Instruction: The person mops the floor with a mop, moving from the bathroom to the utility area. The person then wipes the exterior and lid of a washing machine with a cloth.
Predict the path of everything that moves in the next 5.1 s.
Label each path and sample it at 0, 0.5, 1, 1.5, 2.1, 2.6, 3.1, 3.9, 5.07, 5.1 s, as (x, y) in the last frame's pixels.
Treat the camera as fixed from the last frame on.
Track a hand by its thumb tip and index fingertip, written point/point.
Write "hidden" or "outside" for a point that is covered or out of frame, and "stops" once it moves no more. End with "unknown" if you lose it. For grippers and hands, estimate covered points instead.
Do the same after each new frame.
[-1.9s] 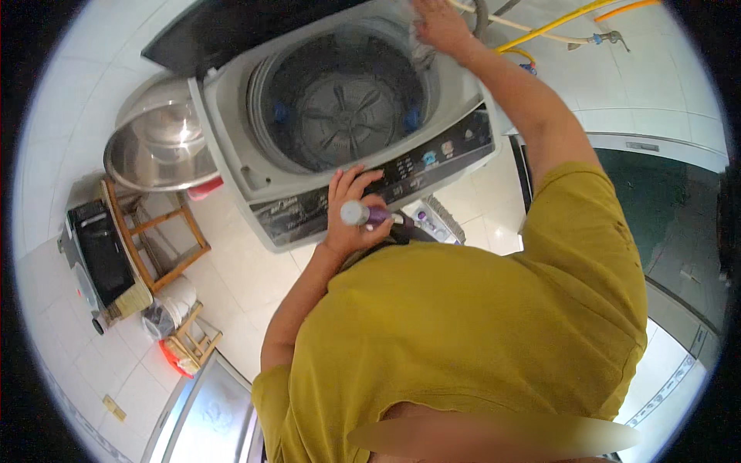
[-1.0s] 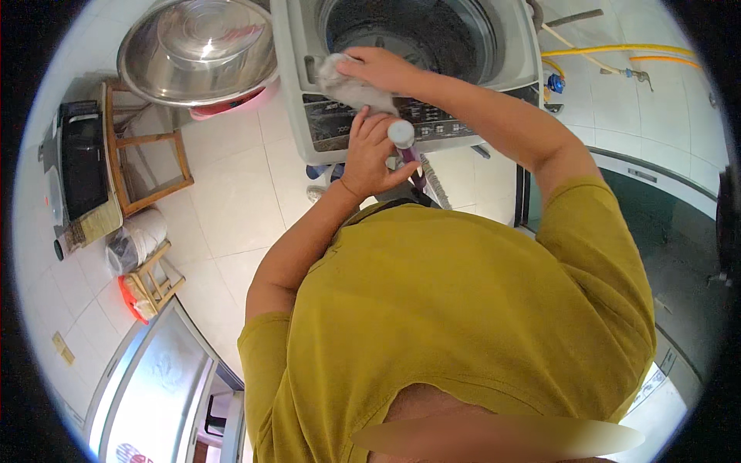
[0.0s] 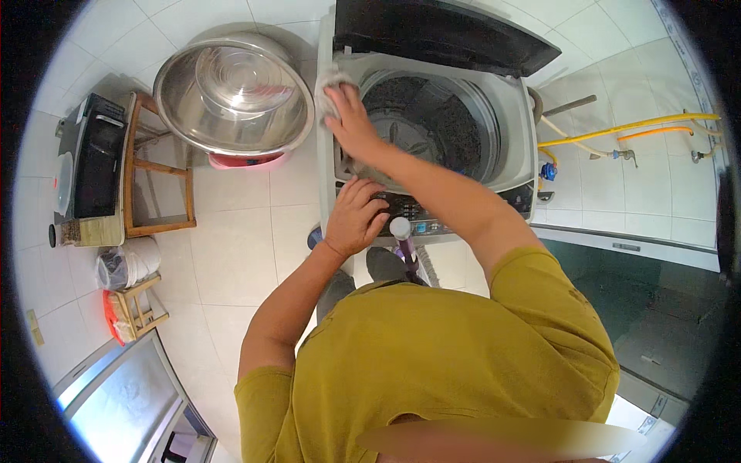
grey-white cleaning cloth: (333, 93) (334, 137) (358, 65) (375, 78) (385, 130) (449, 99) (463, 184) (501, 182) (429, 160) (432, 158)
black folding washing machine lid: (446, 35) (446, 35) (446, 35) (446, 35) (446, 35) (446, 35) (448, 135) (420, 126) stops
left hand: (387, 217)/(383, 206) (383, 214)/(381, 202) (383, 216)/(381, 204) (379, 214)/(380, 205) (377, 210)/(378, 203) (377, 210)/(377, 204) (396, 160)/(395, 155) (425, 177)/(427, 165) (345, 148)/(343, 125) (345, 148)/(343, 124)
right hand: (328, 118)/(330, 87) (357, 157)/(341, 142) (348, 92)/(354, 71) (379, 71)/(390, 61) (391, 129)/(386, 118) (440, 85)/(445, 61) (456, 174)/(459, 146) (492, 163)/(484, 145) (436, 150)/(431, 153) (442, 146)/(436, 149)

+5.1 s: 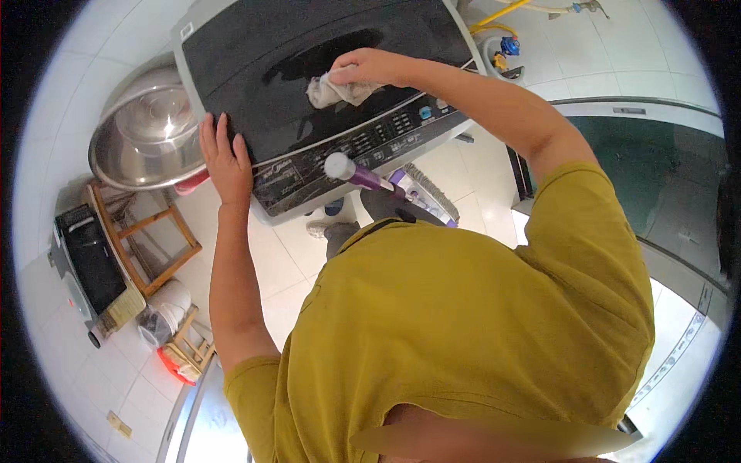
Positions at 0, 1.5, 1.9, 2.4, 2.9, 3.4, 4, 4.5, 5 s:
grey-white cleaning cloth: (336, 91) outside (249, 9) outside outside outside outside (191, 17) (213, 123)
left hand: (239, 134)/(226, 115) (241, 141)/(226, 118) (239, 143)/(224, 122) (244, 143)/(228, 121) (241, 141)/(226, 120) (242, 142)/(227, 121) (242, 141)/(227, 120) (249, 139)/(232, 116) (247, 139)/(200, 131)
right hand: (338, 75)/(338, 80) outside outside outside outside outside outside (195, 19)/(189, 14) (236, 130)/(212, 135)

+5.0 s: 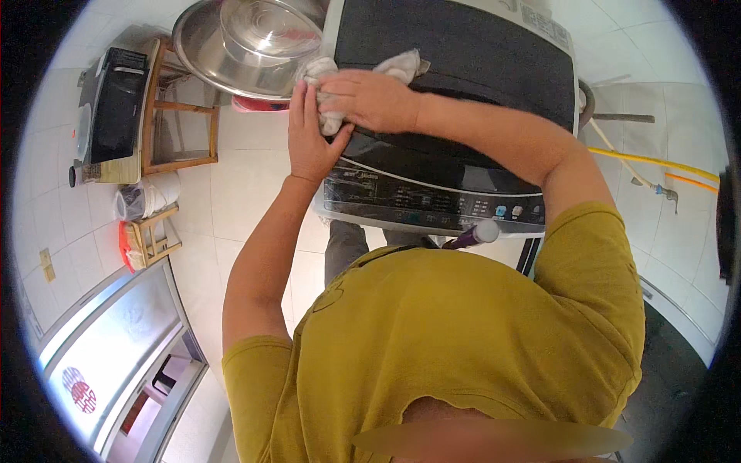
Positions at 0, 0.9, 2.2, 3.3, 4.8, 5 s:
grey-white cleaning cloth: (330, 87) (561, 47) (363, 52) (479, 149) (387, 139) (509, 167)
left hand: (350, 124)/(314, 86) (348, 119)/(321, 85) (349, 117)/(333, 86) (350, 119)/(333, 86) (329, 114)/(322, 90) (334, 115)/(327, 90)
right hand: (345, 109)/(322, 98) (545, 54)/(552, 43) (365, 85)/(358, 62) (476, 129)/(477, 131) (399, 172)/(388, 160) (506, 188)/(500, 173)

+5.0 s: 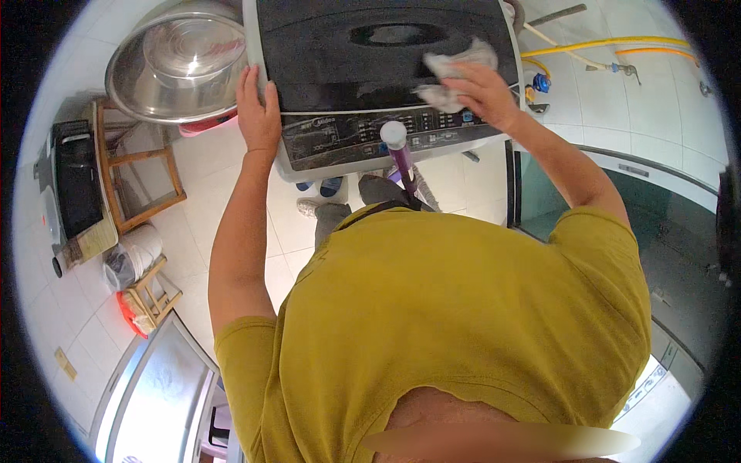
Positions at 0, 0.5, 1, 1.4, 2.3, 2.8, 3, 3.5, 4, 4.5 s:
grey-white cleaning cloth: (454, 73) (491, 92) (501, 94) (507, 96) (378, 84) (306, 98) (297, 94) (419, 74) outside outside
black folding washing machine lid: (386, 44) (386, 44) (386, 44) (386, 44) (386, 44) (386, 44) (386, 44) (372, 27) outside outside
left hand: (270, 85)/(256, 67) (265, 87)/(253, 69) (261, 89)/(248, 72) (259, 88)/(248, 70) (264, 91)/(250, 73) (244, 108)/(256, 86) (250, 113)/(260, 92) (279, 120)/(259, 105) stops
right hand: (459, 95)/(447, 81) (500, 106)/(496, 87) outside (517, 101)/(519, 88) (388, 103)/(374, 83) (318, 144)/(294, 143) (322, 118)/(298, 115) (424, 89)/(413, 69) outside outside

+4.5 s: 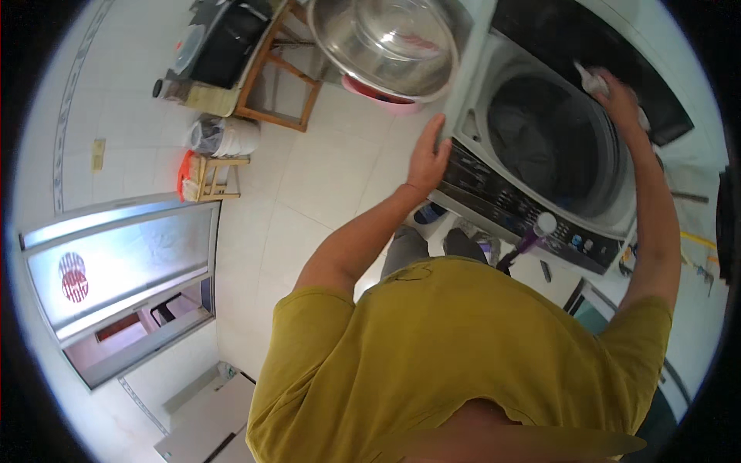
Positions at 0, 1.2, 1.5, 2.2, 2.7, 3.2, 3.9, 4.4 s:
grey-white cleaning cloth: (595, 84) (478, 272) (449, 304) (407, 301) (397, 341) (333, 323) (276, 262) (288, 263)
black folding washing machine lid: (593, 58) (582, 91) stops
purple-handled flat mop: (513, 255) (504, 316) (457, 295) (399, 287) (394, 343) (311, 318) (258, 258) (267, 264)
left hand: (448, 142)/(441, 118) (543, 335)/(549, 332) (453, 329)/(437, 322) (315, 309)/(306, 322) (343, 350)/(335, 358) (233, 321)/(234, 328) (210, 330)/(204, 319) (212, 329)/(211, 309)
right hand: (598, 93)/(597, 71) (494, 303)/(505, 284) (453, 295)/(460, 285) (401, 284)/(403, 275) (396, 334)/(402, 328) (329, 311)/(333, 305) (271, 248)/(272, 240) (270, 271)/(269, 267)

